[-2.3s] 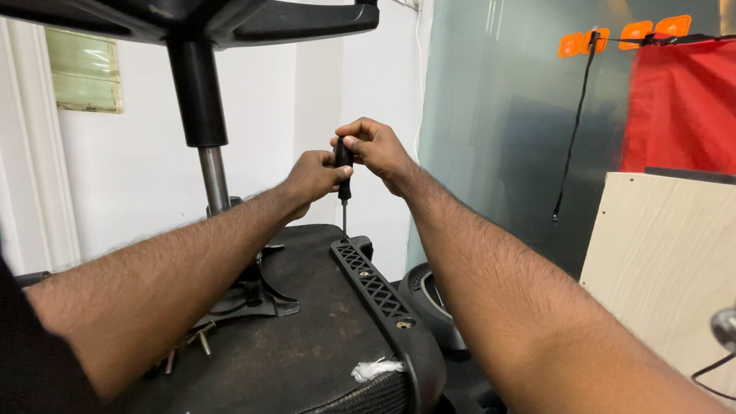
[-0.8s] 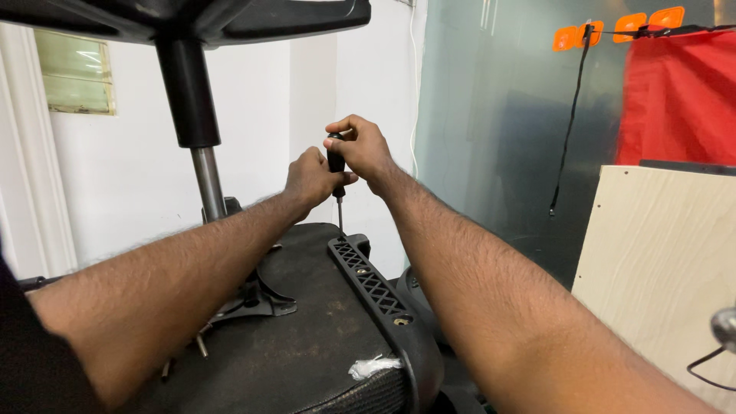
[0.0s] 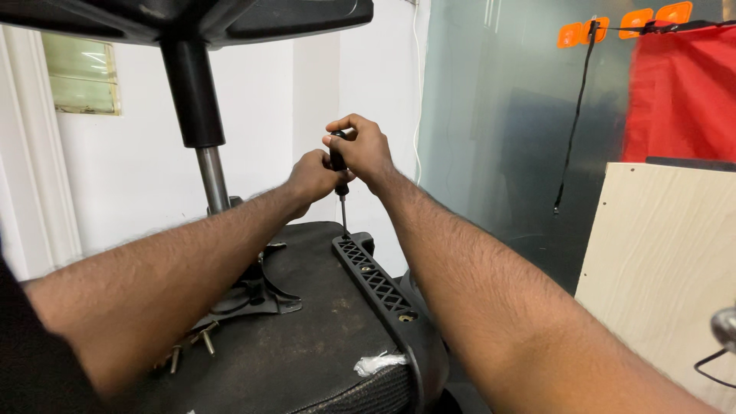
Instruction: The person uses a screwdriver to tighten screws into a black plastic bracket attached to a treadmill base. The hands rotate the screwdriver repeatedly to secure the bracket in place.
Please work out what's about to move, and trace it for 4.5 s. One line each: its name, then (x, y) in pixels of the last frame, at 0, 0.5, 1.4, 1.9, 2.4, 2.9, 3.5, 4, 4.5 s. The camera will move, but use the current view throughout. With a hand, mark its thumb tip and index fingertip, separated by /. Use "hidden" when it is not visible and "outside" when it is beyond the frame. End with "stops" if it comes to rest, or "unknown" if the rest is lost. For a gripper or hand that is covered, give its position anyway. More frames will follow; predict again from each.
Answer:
right hand: (330, 138)/(333, 132) (336, 136)/(334, 130) (328, 137)/(333, 133) (336, 142)/(339, 131) (328, 137)/(334, 128) (334, 135)/(334, 129) (335, 134)/(345, 127) (343, 132)/(344, 124) (349, 132)/(353, 126)

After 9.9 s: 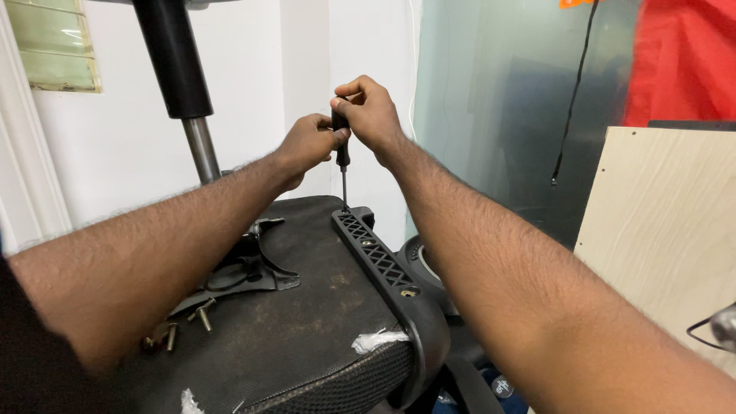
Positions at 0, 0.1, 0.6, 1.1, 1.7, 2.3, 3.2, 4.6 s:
right hand: (335, 100)/(340, 94) (339, 99)/(338, 94) (338, 101)/(345, 97) (328, 94)/(335, 97) (320, 103)/(331, 100) (331, 98)/(332, 98) (326, 103)/(333, 102) (334, 98)/(337, 96)

